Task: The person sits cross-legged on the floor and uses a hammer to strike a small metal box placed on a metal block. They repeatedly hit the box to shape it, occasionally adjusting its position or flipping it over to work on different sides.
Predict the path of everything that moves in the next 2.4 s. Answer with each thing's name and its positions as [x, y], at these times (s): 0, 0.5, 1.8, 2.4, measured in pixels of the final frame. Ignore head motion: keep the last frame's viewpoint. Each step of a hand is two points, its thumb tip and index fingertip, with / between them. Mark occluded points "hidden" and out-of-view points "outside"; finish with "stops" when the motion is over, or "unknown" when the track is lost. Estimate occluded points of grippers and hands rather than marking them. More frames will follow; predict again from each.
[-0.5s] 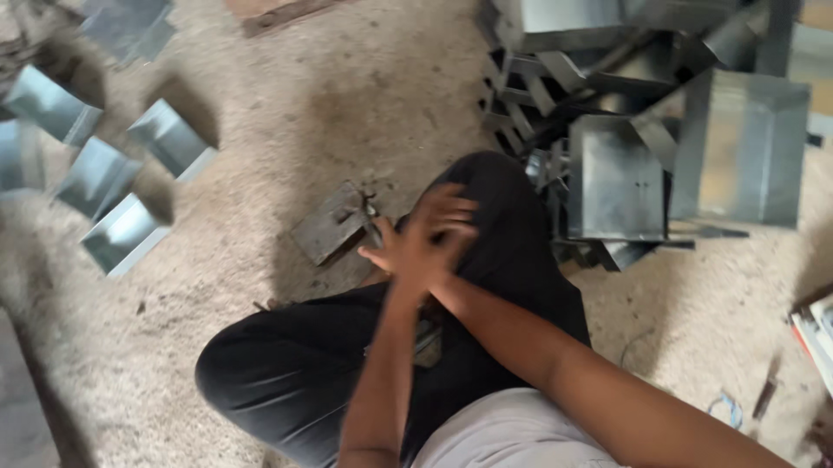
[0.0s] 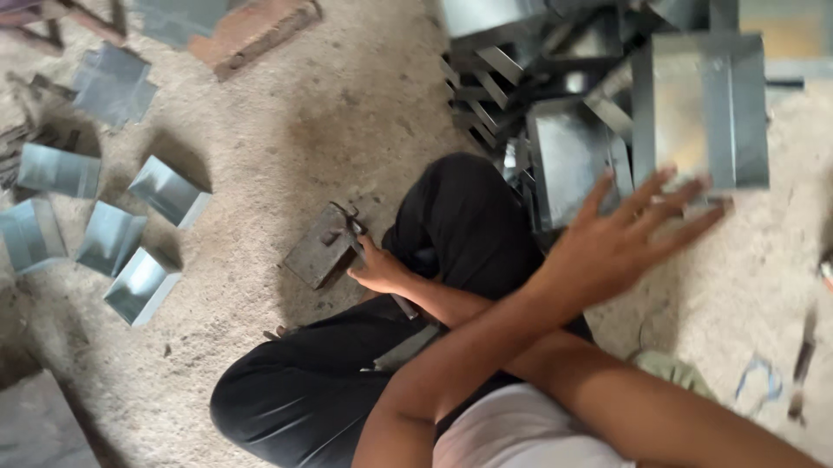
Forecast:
hammer: [366, 252] [377, 239] [363, 221] [375, 217]
small open sheet-metal box: [703, 114] [629, 139] [332, 249] [342, 240]
left hand: [631, 227]/[713, 212] [574, 215]/[582, 201] [318, 230]/[321, 204] [329, 225]/[325, 205]
right hand: [365, 245]/[375, 219] [364, 237]/[370, 224] [360, 231]/[351, 203] [372, 222]/[361, 203]

